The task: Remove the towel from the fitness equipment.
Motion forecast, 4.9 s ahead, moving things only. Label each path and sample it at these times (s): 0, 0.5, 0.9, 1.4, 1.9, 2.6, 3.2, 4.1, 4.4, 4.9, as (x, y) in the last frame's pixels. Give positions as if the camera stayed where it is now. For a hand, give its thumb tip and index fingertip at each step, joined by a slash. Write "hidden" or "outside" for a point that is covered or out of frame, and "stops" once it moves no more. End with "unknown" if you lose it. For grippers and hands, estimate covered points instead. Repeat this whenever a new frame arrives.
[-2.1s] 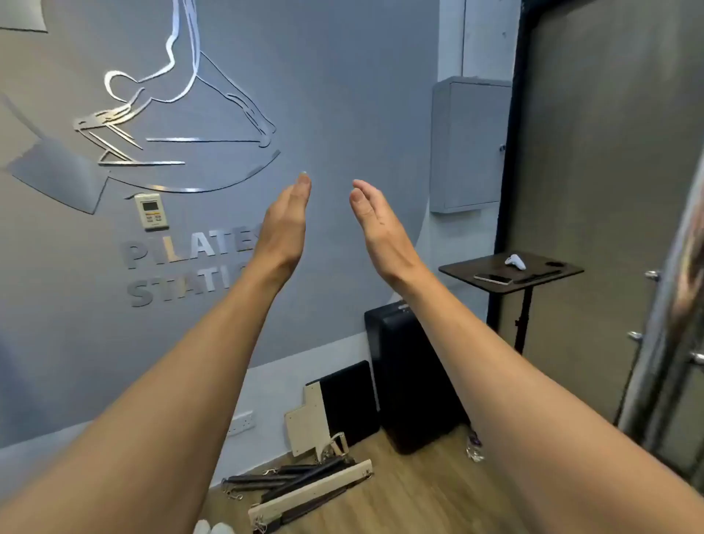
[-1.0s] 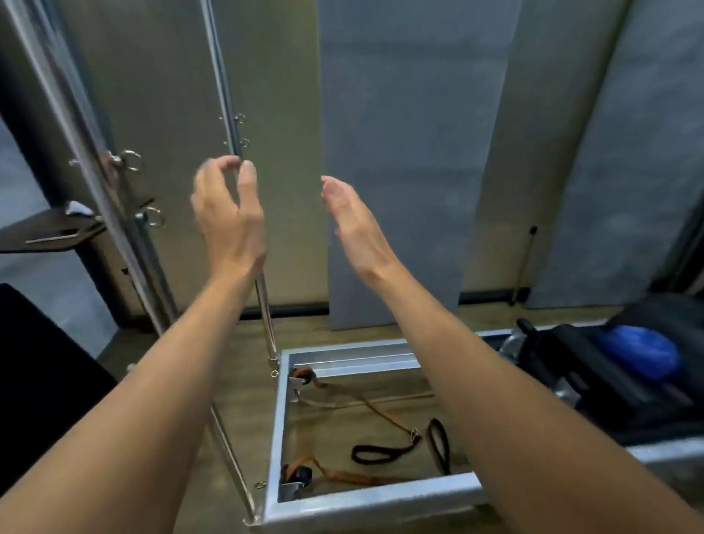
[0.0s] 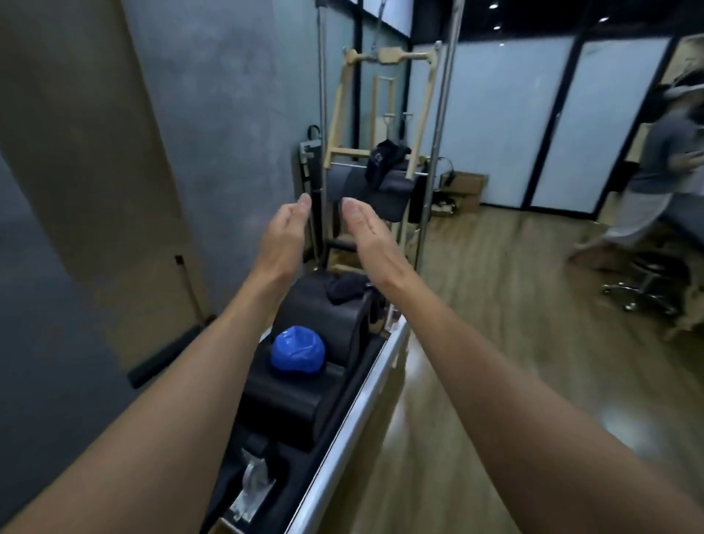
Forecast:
navy towel with white logo: (348, 287) (348, 287) (348, 287) (356, 280) (355, 286) (365, 201) (380, 197) (392, 193) (397, 201) (398, 184)
left hand: (305, 196)/(317, 214) (382, 196)/(385, 207) (361, 225)/(359, 235) (361, 272)/(354, 270) (347, 266)/(343, 268) (369, 157)/(375, 158) (375, 153)/(379, 154) (397, 145)/(393, 144) (396, 156)/(397, 142) (395, 150)/(395, 149)
right hand: (345, 200)/(340, 198) (409, 202)/(403, 207) (373, 225)/(369, 233) (364, 273)/(362, 271) (365, 269)/(365, 272) (372, 175)/(372, 173) (386, 155)/(387, 161) (401, 153)/(403, 146) (403, 155)/(403, 149) (403, 147)/(403, 145)

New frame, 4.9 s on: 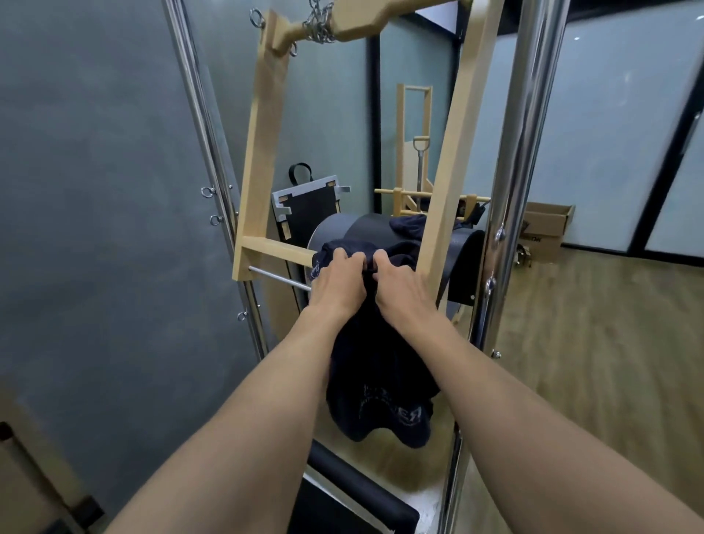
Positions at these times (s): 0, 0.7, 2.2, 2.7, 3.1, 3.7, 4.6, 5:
navy towel with white logo: (374, 363) outside (673, 318) (560, 252) (499, 236) (465, 249) (511, 203) (555, 194)
left hand: (358, 275)/(362, 269) (334, 355)/(323, 359) (628, 256)/(632, 258) (524, 210)/(527, 212) (470, 208)/(472, 213) (453, 227)/(443, 225) (497, 176)/(489, 179) (537, 155)/(532, 164)
right hand: (378, 273)/(377, 267) (354, 341)/(359, 336) (664, 277)/(658, 264) (555, 212)/(550, 210) (495, 201)/(492, 198) (457, 223)/(449, 218) (501, 174)/(500, 176) (538, 155)/(540, 161)

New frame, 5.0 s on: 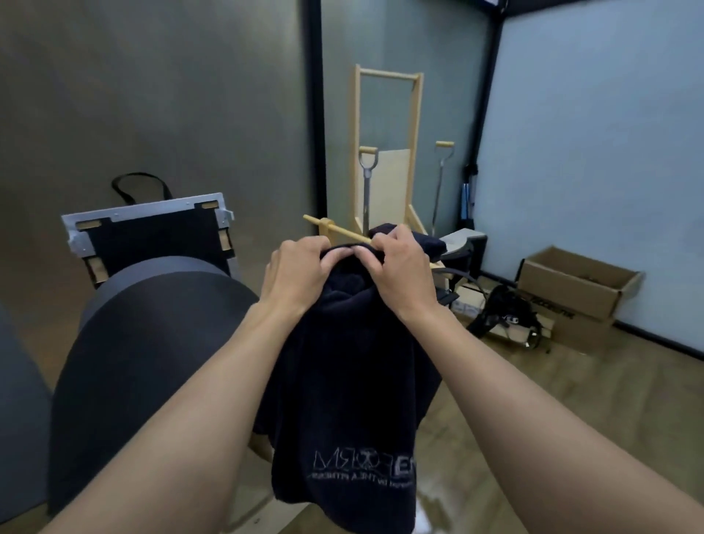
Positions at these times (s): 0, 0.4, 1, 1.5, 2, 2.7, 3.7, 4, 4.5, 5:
navy towel with white logo: (350, 385) (472, 361) (444, 297) (415, 273) (389, 271) (393, 273) (377, 273) (417, 378) outside hidden
left hand: (351, 244)/(324, 269) (448, 241)/(430, 279) (421, 235)/(419, 252) (398, 226)/(396, 237) (381, 243)/(378, 243) (382, 248)/(376, 244) (328, 217)/(321, 217) (338, 298)/(333, 319) unknown
right hand: (355, 244)/(371, 258) (466, 255)/(482, 270) (446, 233)/(446, 247) (416, 231)/(413, 236) (393, 239)/(392, 241) (389, 238)/(388, 241) (346, 203)/(352, 206) (348, 275)/(346, 279) unknown

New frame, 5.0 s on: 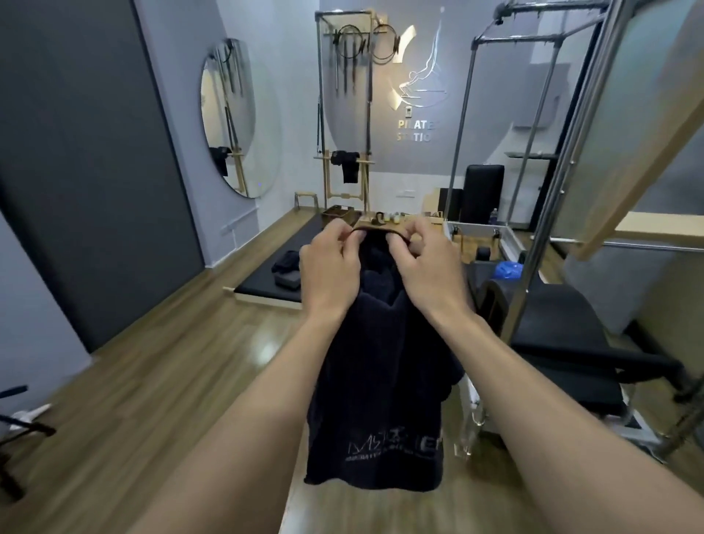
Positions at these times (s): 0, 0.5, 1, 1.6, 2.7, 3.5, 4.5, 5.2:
navy towel with white logo: (376, 369) (376, 252) (400, 207) (389, 177) (380, 153) (366, 148) (360, 154) (357, 162)
left hand: (359, 230)/(355, 250) (377, 180)/(370, 192) (390, 158)/(386, 167) (386, 144)/(382, 149) (375, 132)/(374, 136) (361, 133)/(361, 137) (354, 146)/(354, 147) (354, 155)/(353, 157)
right hand: (392, 236)/(403, 250) (393, 183)/(398, 188) (401, 160)/(405, 166) (395, 143)/(399, 148) (382, 133)/(382, 135) (368, 133)/(368, 135) (359, 145)/(360, 146) (354, 155)/(356, 157)

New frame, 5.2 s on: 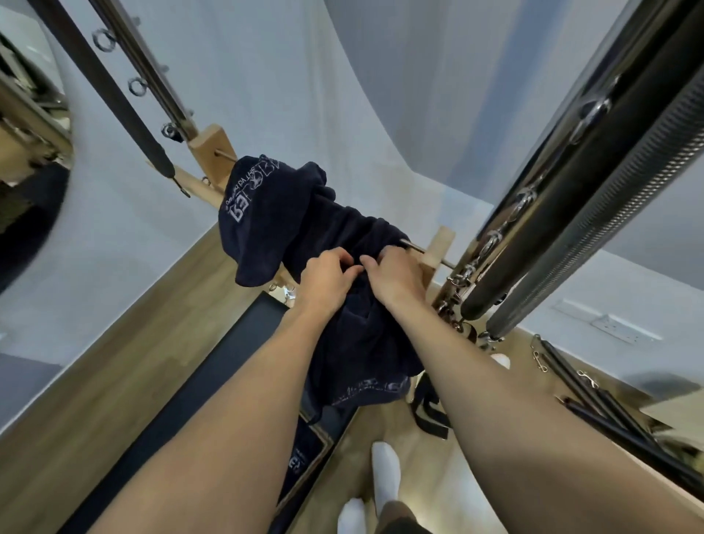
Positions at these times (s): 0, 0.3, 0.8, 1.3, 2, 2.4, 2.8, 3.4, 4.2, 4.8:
navy towel with white logo: (361, 341) (364, 343) (331, 368) hidden outside (304, 496) (310, 335) (308, 304) (67, 401) hidden
navy towel with white logo: (264, 215) (264, 215) (264, 215) (264, 215) (264, 215) (264, 215) (264, 215) (268, 192) (194, 197) outside
left hand: (360, 263)/(352, 261) (364, 268)/(362, 271) (384, 197)/(368, 199) unknown
right hand: (365, 253)/(375, 265) (373, 256)/(380, 274) (402, 184)/(409, 229) unknown

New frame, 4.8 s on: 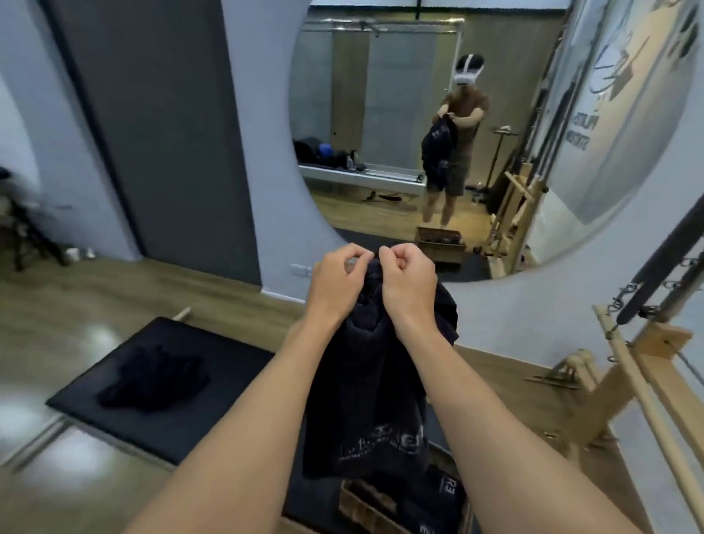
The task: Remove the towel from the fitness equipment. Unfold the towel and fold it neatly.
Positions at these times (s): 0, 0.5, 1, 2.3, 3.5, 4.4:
navy towel with white logo: (365, 380) (33, 436) outside (132, 369) (150, 389) (143, 376)
left hand: (369, 253)/(377, 263) (46, 305)/(58, 313) outside (132, 321)/(131, 327) (164, 355)/(162, 351) (139, 349)/(140, 344)
right hand: (385, 248)/(382, 264) (59, 298)/(54, 311) outside (151, 329)/(151, 332) (163, 365)/(170, 359) (166, 350)/(167, 348)

